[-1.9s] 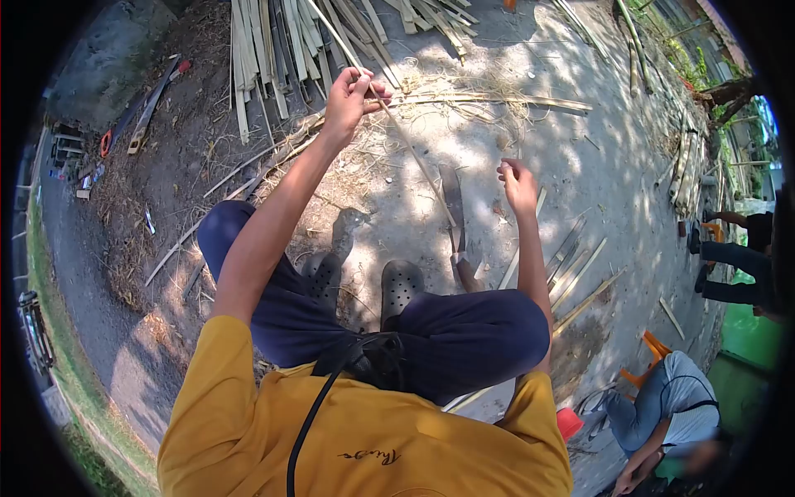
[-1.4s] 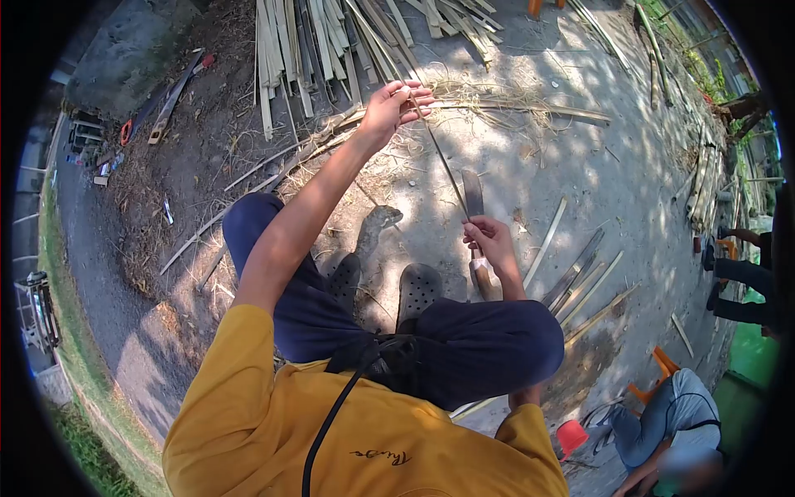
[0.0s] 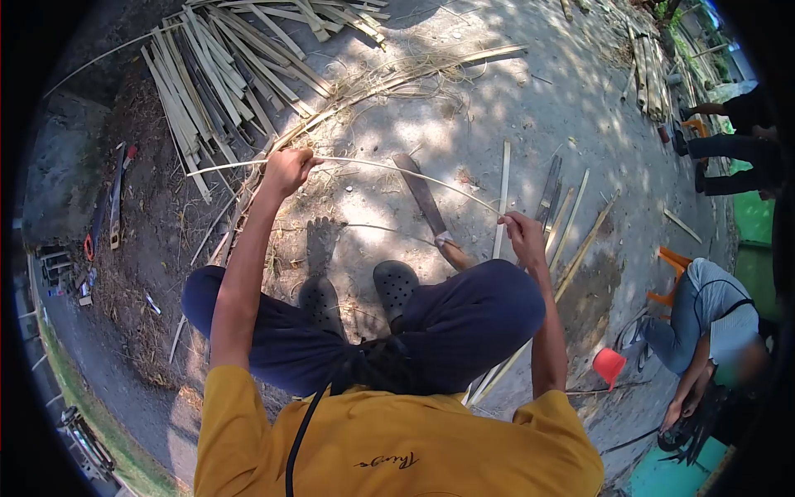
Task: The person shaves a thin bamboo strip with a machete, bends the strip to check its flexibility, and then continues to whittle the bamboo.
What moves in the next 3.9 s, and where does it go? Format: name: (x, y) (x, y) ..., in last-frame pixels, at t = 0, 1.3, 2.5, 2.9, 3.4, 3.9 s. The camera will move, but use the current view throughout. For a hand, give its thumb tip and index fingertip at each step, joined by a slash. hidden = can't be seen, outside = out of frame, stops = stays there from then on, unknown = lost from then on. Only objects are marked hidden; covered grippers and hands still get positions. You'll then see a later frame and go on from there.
thin bamboo strip: (354, 160) (475, 90) (327, 138) (319, 174) (306, 196) (330, 188)
left hand: (322, 161)/(303, 164) (339, 139)/(336, 132) (323, 116)/(335, 99) (333, 195)/(306, 188) (322, 183)/(313, 187) (340, 177)/(344, 182)
right hand: (508, 216)/(503, 219) (496, 245)/(494, 242) (443, 251)/(442, 254) (475, 211)/(475, 207) (479, 156)/(496, 140) (438, 240)/(451, 228)

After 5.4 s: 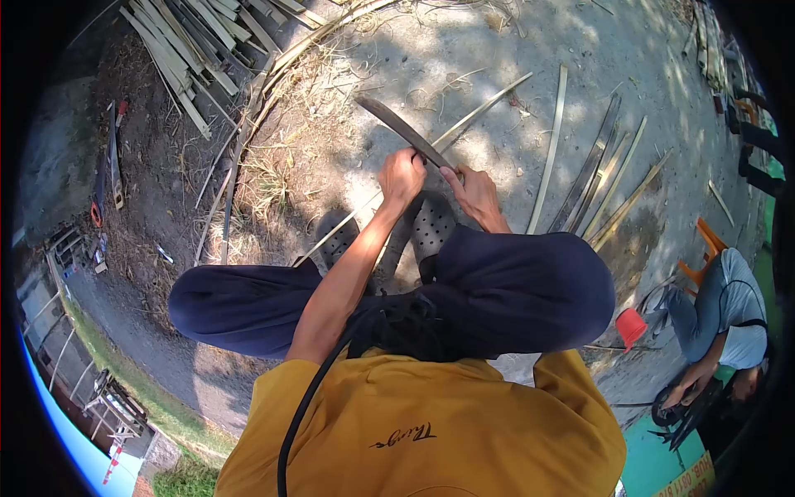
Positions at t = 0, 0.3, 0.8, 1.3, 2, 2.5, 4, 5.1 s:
thin bamboo strip: (404, 175) (406, 175) (406, 174) (405, 172) (405, 173) (383, 174) (384, 184) (381, 189)
machete with wooden handle: (419, 143) (420, 143) (425, 140) (420, 141) (419, 137) (426, 128) (426, 120) (438, 118)
left hand: (419, 153)/(421, 155) (420, 154)/(421, 157) (426, 153)/(424, 158) (424, 150)/(424, 156) (422, 151)/(422, 156) (412, 144)/(410, 147) (405, 154)/(405, 161) (410, 158)/(405, 162)
right hand: (441, 167)/(457, 180) (443, 169)/(458, 176) (446, 167)/(463, 173) (443, 167)/(459, 173) (441, 165)/(460, 169) (442, 153)/(459, 162) (453, 147)/(468, 158) (461, 142)/(477, 152)

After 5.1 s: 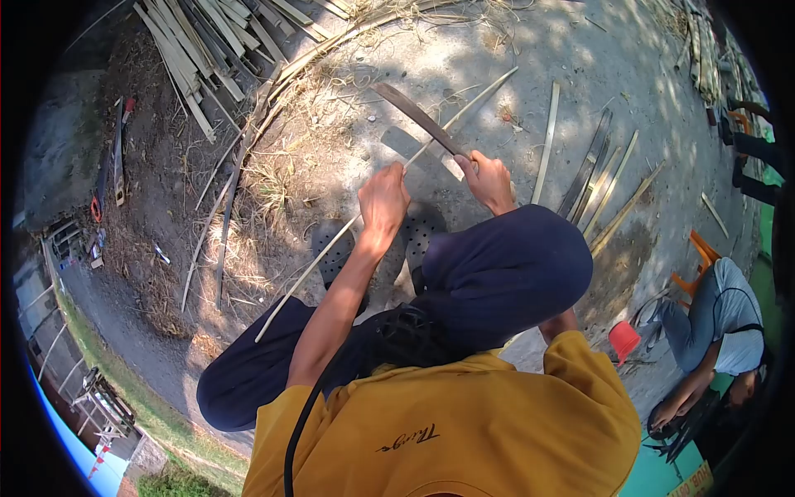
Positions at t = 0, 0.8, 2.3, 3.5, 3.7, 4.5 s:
thin bamboo strip: (378, 196) (375, 197) (332, 214) (306, 170) (328, 129) (358, 123)
machete with wooden handle: (434, 130) (451, 117) (446, 109) (434, 111) (437, 118) (449, 137)
left hand: (405, 167)/(400, 172) (395, 171)/(394, 176) (346, 200)/(342, 204) (334, 162)/(329, 169) (354, 118)/(364, 125) (368, 124)/(365, 128)
right hand: (455, 154)/(470, 164) (469, 145)/(479, 161) (465, 135)/(472, 152) (451, 142)/(449, 170) (450, 147)/(449, 172) (463, 169)/(462, 191)

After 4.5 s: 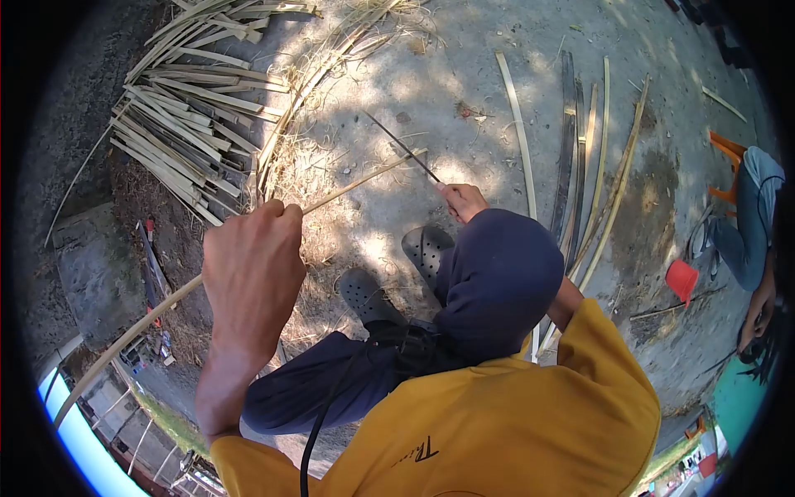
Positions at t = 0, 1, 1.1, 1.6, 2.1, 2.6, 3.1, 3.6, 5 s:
thin bamboo strip: (273, 230) (276, 245) (276, 246) (278, 254) (277, 257) (272, 257) (229, 328) (192, 308) (233, 245)
machete with wooden handle: (416, 159) (416, 157) (413, 161) (417, 160) (425, 154) (429, 159) (419, 171) (425, 175) (426, 175)
left hand: (279, 228)/(282, 230) (278, 246)/(283, 246) (280, 246)/(286, 248) (285, 246)/(290, 251) (282, 251)/(288, 256) (278, 252)/(282, 253) (215, 333)/(223, 327) (167, 360)/(163, 350) (213, 285)/(212, 275)
right hand: (440, 184)/(450, 204) (442, 178)/(455, 200) (440, 182)/(454, 203) (442, 184)/(450, 201) (447, 176)/(456, 192) (449, 181)/(455, 200) (440, 189)/(450, 203) (443, 191)/(462, 185) (526, 55)/(520, 55)

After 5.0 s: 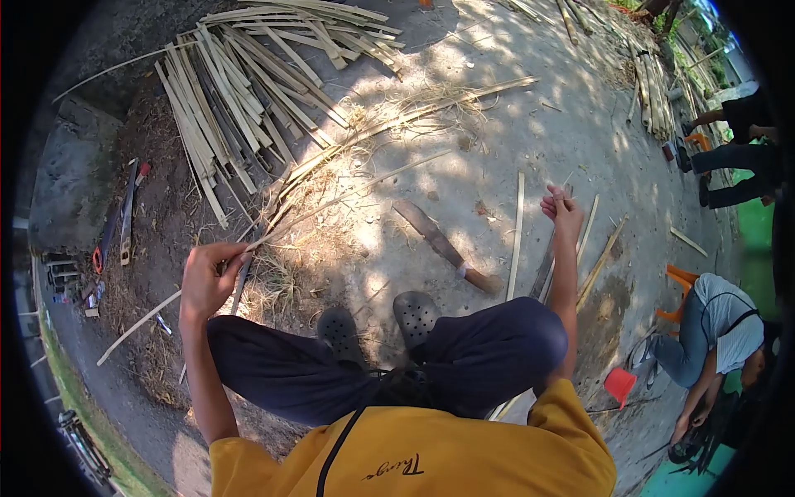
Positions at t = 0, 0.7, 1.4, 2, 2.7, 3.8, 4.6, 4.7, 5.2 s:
thin bamboo strip: (283, 227) (326, 215) (325, 180) (340, 196) (355, 165) (378, 213) (364, 229) (364, 235) (370, 253)
left hand: (241, 254)/(244, 244) (300, 227)/(311, 207) (226, 226)/(215, 196) (197, 232)/(192, 229) (221, 229)/(207, 236) (300, 258)/(276, 164) (384, 219)/(383, 221) (385, 221)/(384, 226) (381, 237)/(384, 243)
right hand: (553, 182)/(547, 180) (471, 194)/(474, 174) (512, 171)/(516, 170) (524, 181)/(534, 180) (527, 180)/(539, 179) (592, 181)/(605, 181) (468, 271)/(477, 258) (464, 277)/(476, 264) (443, 281)/(456, 273)

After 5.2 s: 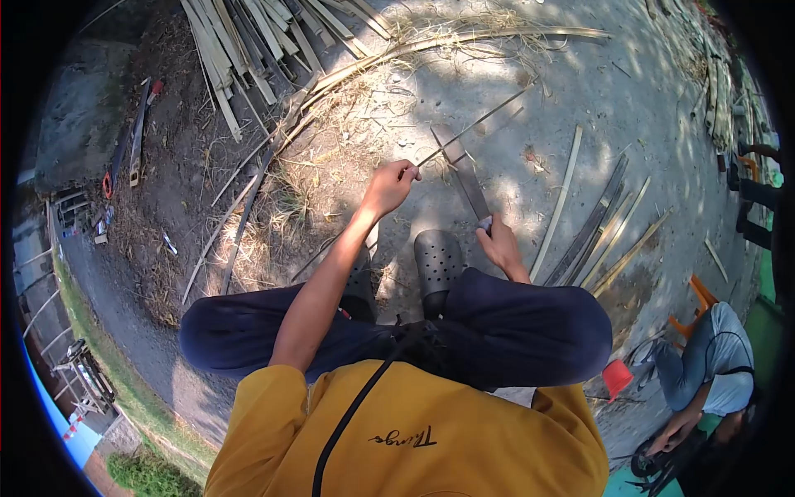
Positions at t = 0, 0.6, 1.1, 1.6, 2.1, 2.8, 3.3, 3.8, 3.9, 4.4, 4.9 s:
thin bamboo strip: (397, 181) (423, 200) (428, 209) (429, 210) (428, 213) (425, 215) (424, 217) (423, 214) (419, 217) (427, 214) (428, 214)
machete with wooden handle: (475, 199) (484, 204) (456, 189) (451, 184) (457, 184) (459, 186) (458, 186) (452, 188) (463, 181) (460, 181) (454, 188)
left hand: (414, 166)/(416, 173) (440, 184)/(442, 192) (442, 193)/(443, 203) (446, 192)/(445, 203) (446, 194)/(443, 206) (445, 196)/(442, 205) (443, 198)/(441, 208) (442, 195)/(440, 205) (437, 199)/(434, 209) (447, 196)/(445, 202) (449, 195)/(446, 200)
right hand: (475, 226)/(490, 219) (493, 237)/(499, 239) (470, 217)/(483, 220) (471, 212)/(481, 222) (471, 213)/(484, 222) (472, 213)/(484, 221) (472, 212)/(485, 221) (469, 213)/(481, 221) (474, 211)/(487, 217) (471, 212)/(481, 221) (476, 212)/(487, 220)

